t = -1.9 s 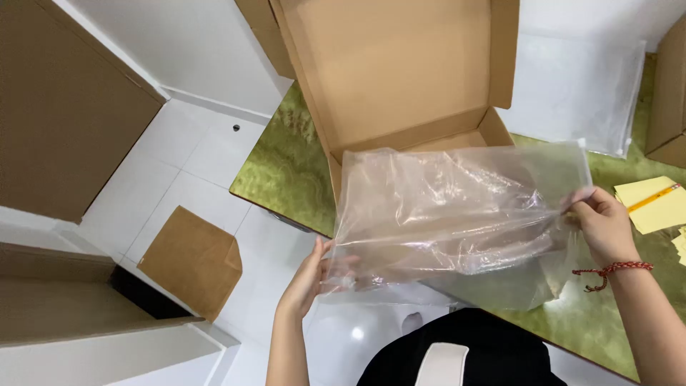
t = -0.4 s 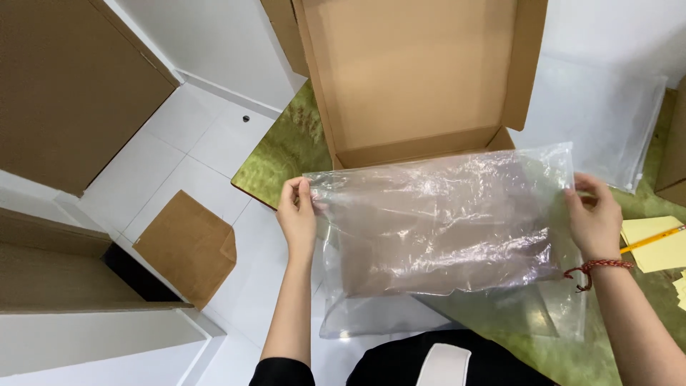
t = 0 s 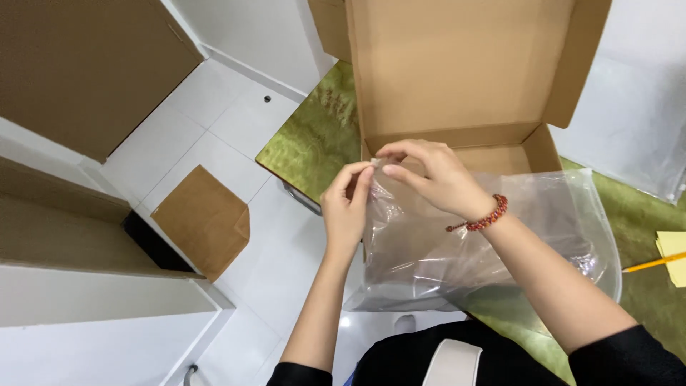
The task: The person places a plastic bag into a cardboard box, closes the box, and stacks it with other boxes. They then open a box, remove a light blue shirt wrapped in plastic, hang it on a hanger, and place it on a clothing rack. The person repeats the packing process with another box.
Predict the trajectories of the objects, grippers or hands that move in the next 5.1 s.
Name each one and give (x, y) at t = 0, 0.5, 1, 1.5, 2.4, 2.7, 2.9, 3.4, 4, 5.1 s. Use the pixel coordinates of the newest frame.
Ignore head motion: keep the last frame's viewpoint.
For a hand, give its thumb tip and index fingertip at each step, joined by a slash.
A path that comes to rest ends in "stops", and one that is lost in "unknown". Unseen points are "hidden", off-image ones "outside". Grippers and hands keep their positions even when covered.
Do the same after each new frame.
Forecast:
clear plastic zip bag: (482, 241) (470, 230) (459, 234) (457, 243) (429, 230) (429, 223) (428, 224) (409, 229) (395, 219) (394, 175)
left hand: (371, 169)/(375, 164) (328, 254)/(342, 271) (336, 264)/(331, 289) (340, 216)/(339, 218) (494, 159)/(493, 148) (502, 148)/(495, 151) (500, 143)/(493, 146) (481, 141)/(470, 149) (389, 89)/(386, 101) (364, 101)/(336, 68)
right hand: (384, 170)/(378, 155) (399, 116)/(399, 117) (410, 112)/(406, 113) (386, 163)/(387, 153) (499, 170)/(516, 150) (506, 153)/(509, 148) (504, 136)/(492, 148) (472, 150)/(466, 162) (521, 221)/(521, 208) (492, 189)/(487, 188)

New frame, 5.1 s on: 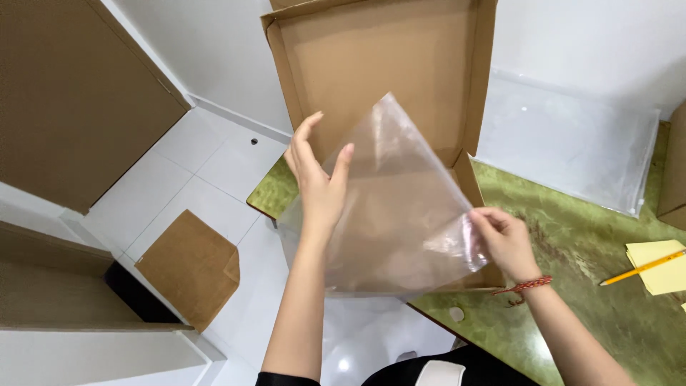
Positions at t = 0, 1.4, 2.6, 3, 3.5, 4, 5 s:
clear plastic zip bag: (381, 209) outside (562, 114) (557, 123) stops
plain cardboard mailer box: (381, 161) (381, 161) (381, 161) (381, 161) (381, 161) (398, 163) (417, 211)
left hand: (348, 147)/(322, 120) (581, 95)/(590, 89) (509, 174)/(533, 165) (512, 172)/(521, 169) (458, 183)/(464, 179) (330, 249)/(325, 235) (321, 236)/(298, 194)
right hand: (472, 216)/(467, 216) outside (626, 198)/(639, 176) (588, 216)/(582, 204) (540, 170)/(534, 170) (482, 114)/(486, 137) (551, 166)/(548, 134)

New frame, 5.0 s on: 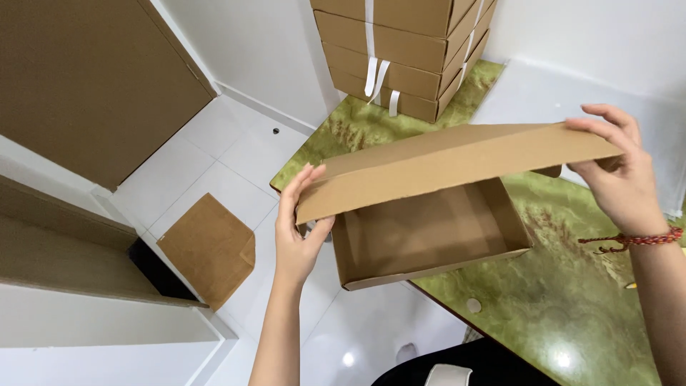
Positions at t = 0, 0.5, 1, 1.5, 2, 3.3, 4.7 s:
plain cardboard mailer box: (429, 198) (413, 200) (411, 190) (440, 188) (448, 167) (447, 182) outside
left hand: (331, 212)/(311, 170) (309, 234)/(332, 229) (310, 234)/(335, 225) (277, 196)/(301, 176) (286, 176)/(302, 159) (331, 195)/(318, 173) outside
right hand: (571, 160)/(570, 126) (534, 209)/(525, 220) (534, 201)/(508, 204) (640, 146)/(563, 129) (651, 134)/(584, 115) (565, 175)/(557, 161) outside

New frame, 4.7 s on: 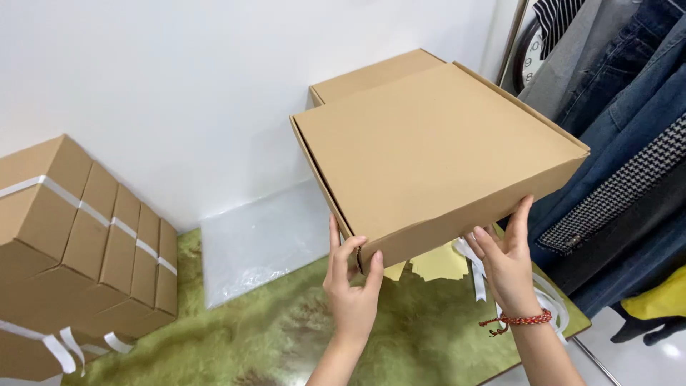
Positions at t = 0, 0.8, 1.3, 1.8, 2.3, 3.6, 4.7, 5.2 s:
plain cardboard mailer box: (434, 161) (402, 70) (407, 62) (396, 65) (344, 80) stops
cardboard gift box: (32, 204) (32, 204) (32, 204) (32, 204) (32, 204) (32, 204) (32, 204) outside
left hand: (378, 255)/(367, 243) (376, 143)/(347, 116) (383, 130)/(350, 108) (361, 141)/(344, 106) (292, 182)/(283, 152) (202, 170)/(195, 144) (46, 261)/outside (54, 267)/(29, 236)
right hand: (479, 231)/(532, 195) (421, 134)/(445, 96) (417, 134)/(442, 98) (371, 162)/(399, 124) (335, 184)/(363, 159) (323, 147)/(355, 124) (165, 206)/(187, 175) (168, 210)/(185, 184)

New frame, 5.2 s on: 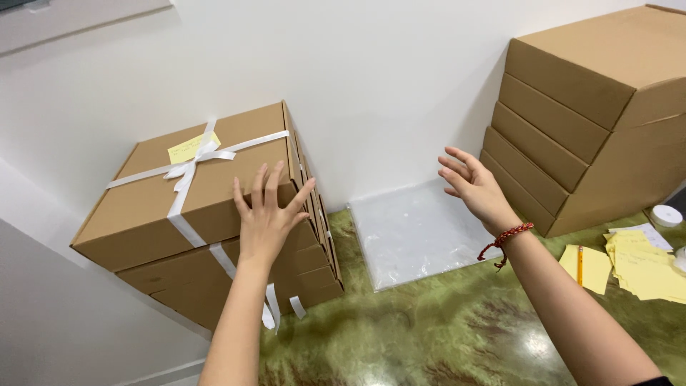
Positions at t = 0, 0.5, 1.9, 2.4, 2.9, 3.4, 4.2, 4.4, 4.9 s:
cardboard gift box: (193, 180) (193, 176) (491, 285) (489, 345) (489, 354) (485, 347) stops
yellow handwritten note: (193, 148) (193, 148) (193, 148) (193, 148) (461, 312) (462, 306) (551, 292) (619, 300) (665, 261)
left hand: (305, 214)/(314, 179) (291, 219)/(305, 184) (403, 265)/(405, 257) (418, 304)/(411, 291) (443, 329)/(426, 311) (444, 325)/(435, 326) (525, 313)/(519, 307) (558, 321)/(547, 306) (518, 300)/(520, 299)
right hand: (444, 170)/(447, 147) (428, 169)/(424, 157) (616, 295)/(585, 296) (596, 363)/(589, 340) (582, 346)/(584, 325) (475, 323)/(471, 310) (549, 309)/(545, 312) (614, 320)/(610, 329) (662, 286)/(659, 289)

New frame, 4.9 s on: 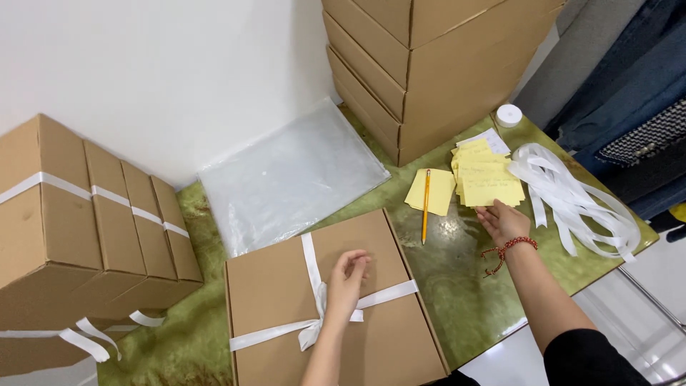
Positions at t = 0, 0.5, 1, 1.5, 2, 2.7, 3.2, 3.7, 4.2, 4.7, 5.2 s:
cardboard gift box: (330, 309) (330, 309) (330, 309) (330, 309) (330, 309) (330, 309) (330, 309) (330, 309) (319, 325) (321, 316) (323, 311)
white satin ribbon: (322, 320) (322, 320) (323, 319) (315, 324) (304, 332) (293, 350) (287, 360) (279, 372) (279, 372) (284, 344) (276, 319)
left hand: (362, 258)/(366, 254) (273, 304)/(282, 328) (332, 343)/(322, 340) (285, 345)/(282, 348) (271, 294)/(270, 286) (243, 231)/(250, 221) (221, 272)/(227, 255) (316, 317)/(322, 297) (375, 356)/(383, 327) (386, 325)/(389, 305) (387, 278)/(385, 257)
right hand: (493, 202)/(493, 204) (420, 238)/(419, 239) (339, 321)/(341, 313) (361, 291)/(360, 289) (384, 284)/(393, 260) (341, 332)/(342, 305) (517, 288)/(523, 278) (438, 324)/(445, 322) (403, 337)/(421, 333) (410, 318)/(412, 320) (423, 308)/(428, 312)

